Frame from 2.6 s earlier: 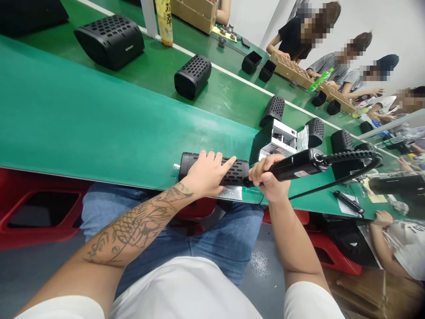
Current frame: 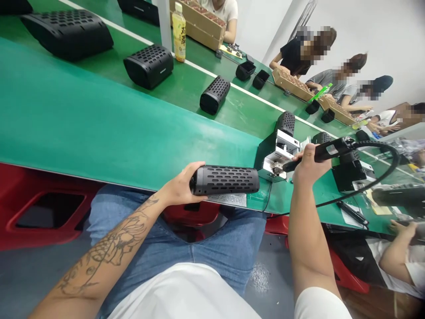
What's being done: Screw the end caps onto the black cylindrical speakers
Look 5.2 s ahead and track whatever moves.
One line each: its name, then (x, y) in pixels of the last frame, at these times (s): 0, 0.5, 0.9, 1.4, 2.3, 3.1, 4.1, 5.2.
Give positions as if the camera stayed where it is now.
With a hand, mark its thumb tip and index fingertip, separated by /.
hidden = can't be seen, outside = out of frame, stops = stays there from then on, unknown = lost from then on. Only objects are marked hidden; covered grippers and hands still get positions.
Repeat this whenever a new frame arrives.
black electric screwdriver: (320, 153) (318, 177) (240, 171) (237, 178) (318, 157) (376, 209) (301, 193) (336, 179)
black perforated cylindrical speaker: (225, 180) (224, 180) (218, 180) (218, 181) (251, 109) (262, 118) stops
black perforated cylindrical speaker: (215, 95) (215, 95) (215, 95) (215, 95) (215, 95) (223, 156) (222, 184) (228, 183)
left hand: (204, 196)/(204, 164) (205, 196)/(206, 164) (208, 198)/(208, 165) (209, 199)/(209, 163) (251, 124)/(240, 107) (196, 175)/(190, 144) (200, 198)/(205, 168) (207, 198)/(209, 164)
right hand: (315, 141)/(311, 150) (310, 181)/(292, 167) (212, 186)/(220, 172) (204, 205)/(214, 186) (299, 150)/(301, 157) (391, 227)/(367, 191) (279, 200)/(276, 192) (331, 176)/(316, 167)

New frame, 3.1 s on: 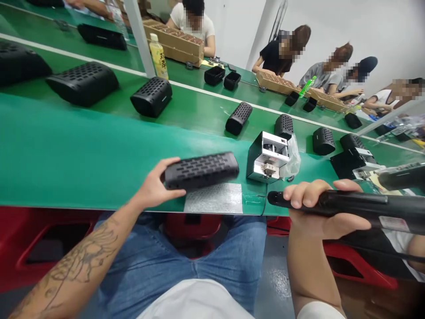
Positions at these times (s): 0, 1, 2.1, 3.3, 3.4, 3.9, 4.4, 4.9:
black electric screwdriver: (349, 206) (278, 197) (310, 178) (253, 191) (267, 184) (299, 159) (218, 203) (213, 194)
black perforated cylindrical speaker: (201, 171) (211, 196) (218, 193) (215, 194) (215, 193) (219, 192) (214, 194) (212, 195)
left hand: (186, 190)/(178, 160) (194, 212)/(194, 181) (201, 211)/(198, 176) (203, 211)/(200, 179) (203, 210)/(199, 179) (204, 210)/(201, 179) (207, 212)/(202, 180) (208, 212)/(204, 181)
right hand: (364, 224)/(339, 187) (256, 208)/(258, 198) (303, 177)/(293, 167) (227, 205)/(236, 194) (248, 184)/(251, 179) (289, 149)/(291, 155) (189, 222)/(205, 196) (179, 212)/(197, 202)

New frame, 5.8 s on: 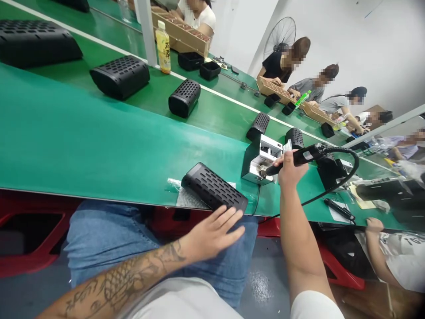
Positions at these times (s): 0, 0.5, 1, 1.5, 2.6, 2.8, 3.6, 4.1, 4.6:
black electric screwdriver: (297, 159) (310, 182) (277, 179) (270, 180) (276, 183) (255, 175) (252, 174) (296, 161) (238, 179)
black perforated cylindrical speaker: (214, 190) (208, 181) (208, 181) (208, 180) (208, 184) (206, 184) (206, 184) (213, 183) (208, 184)
left hand: (221, 234)/(247, 229) (219, 198)/(228, 170) (220, 198)/(229, 170) (221, 196)/(229, 170) (193, 201)/(191, 165) (193, 202)/(192, 165) (194, 201)/(192, 166) (198, 201)/(196, 168) (200, 203)/(197, 168)
right hand: (289, 149)/(289, 154) (297, 180)/(290, 173) (252, 182)/(258, 180) (244, 188)/(252, 184) (271, 195)/(260, 175) (235, 184)/(239, 174) (231, 185)/(235, 177) (288, 151)/(287, 158) (217, 199)/(219, 175)

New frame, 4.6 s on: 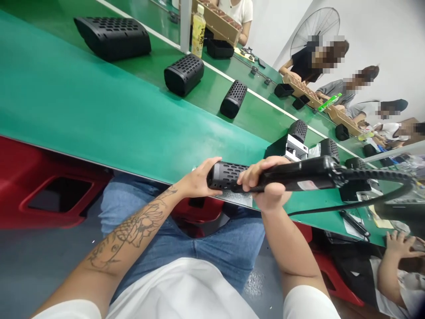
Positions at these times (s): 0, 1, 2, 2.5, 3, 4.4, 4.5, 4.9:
black electric screwdriver: (292, 175) (264, 165) (344, 171) (382, 211) (325, 195) (333, 167) (346, 176) (305, 180)
black perforated cylindrical speaker: (234, 176) (231, 177) (280, 128) stops
black perforated cylindrical speaker: (233, 98) (233, 98) (248, 97) (247, 161) (247, 186) (249, 178) (248, 178) (238, 179)
left hand: (220, 193)/(221, 159) (219, 194)/(222, 159) (246, 116)/(233, 97) (210, 175)/(211, 145) (208, 193)/(216, 164) (213, 193)/(218, 163) stops
right hand: (275, 191)/(263, 169) (245, 181)/(244, 167) (332, 169)/(324, 169) (371, 209)/(346, 197) (300, 191)/(299, 188) (321, 158)/(318, 162) (338, 170)/(325, 166) (295, 188)/(280, 177)

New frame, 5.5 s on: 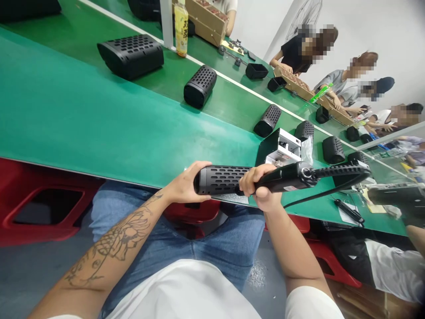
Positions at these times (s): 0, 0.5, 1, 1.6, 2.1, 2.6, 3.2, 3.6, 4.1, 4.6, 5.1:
black electric screwdriver: (280, 178) (322, 154) (319, 158) (283, 187) (249, 178) (245, 179) (319, 152) (339, 171) (304, 172) (302, 170) (328, 153)
black perforated cylindrical speaker: (224, 181) (228, 180) (228, 179) (225, 180) (224, 181) (223, 180) (225, 178) (225, 171) stops
left hand: (209, 196)/(211, 165) (207, 193)/(210, 164) (209, 193)/(210, 163) (211, 196)/(213, 164) (213, 198)/(215, 163) (212, 196)/(213, 164) (233, 214)/(252, 212) (229, 187)/(240, 160) (228, 188)/(241, 162) (230, 187)/(241, 162) (234, 188)/(241, 162)
right hand: (255, 194)/(255, 183) (319, 142)/(311, 150) (318, 146)/(311, 154) (263, 200)/(255, 177) (210, 197)/(224, 182) (209, 201)/(220, 183) (311, 143)/(307, 149) (331, 166)/(318, 161) (284, 171)/(282, 169) (278, 178)/(278, 173) (313, 144)/(313, 148)

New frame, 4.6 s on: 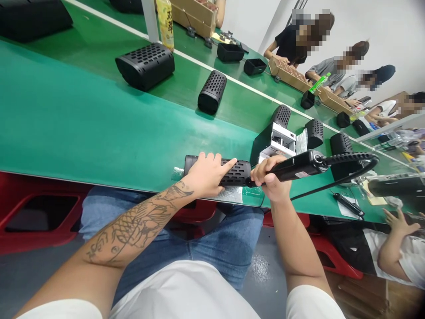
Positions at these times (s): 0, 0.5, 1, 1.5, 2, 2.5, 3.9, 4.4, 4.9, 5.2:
black electric screwdriver: (292, 167) (322, 147) (325, 164) (268, 162) (258, 165) (321, 146) (235, 167) (231, 170) (231, 175) (382, 163)
black perforated cylindrical speaker: (218, 171) (218, 171) (217, 172) (215, 172) (214, 172) (221, 173) (218, 175) (218, 177) (212, 177) (236, 115)
left hand: (223, 187)/(234, 160) (227, 187)/(234, 160) (199, 188)/(197, 149) (199, 189)/(198, 155) (200, 190)/(197, 152) (203, 189)/(201, 158) (208, 193)/(206, 159) (209, 194)/(207, 159) (200, 196)/(202, 162) (226, 139)/(210, 110)
right hand: (266, 177)/(268, 171) (305, 138)/(306, 142) (323, 168)/(305, 155) (245, 176)/(245, 165) (232, 184)/(237, 170) (309, 135)/(304, 141) (204, 180)/(216, 167) (195, 194)/(209, 178) (194, 210)/(204, 181) outside/(379, 142)

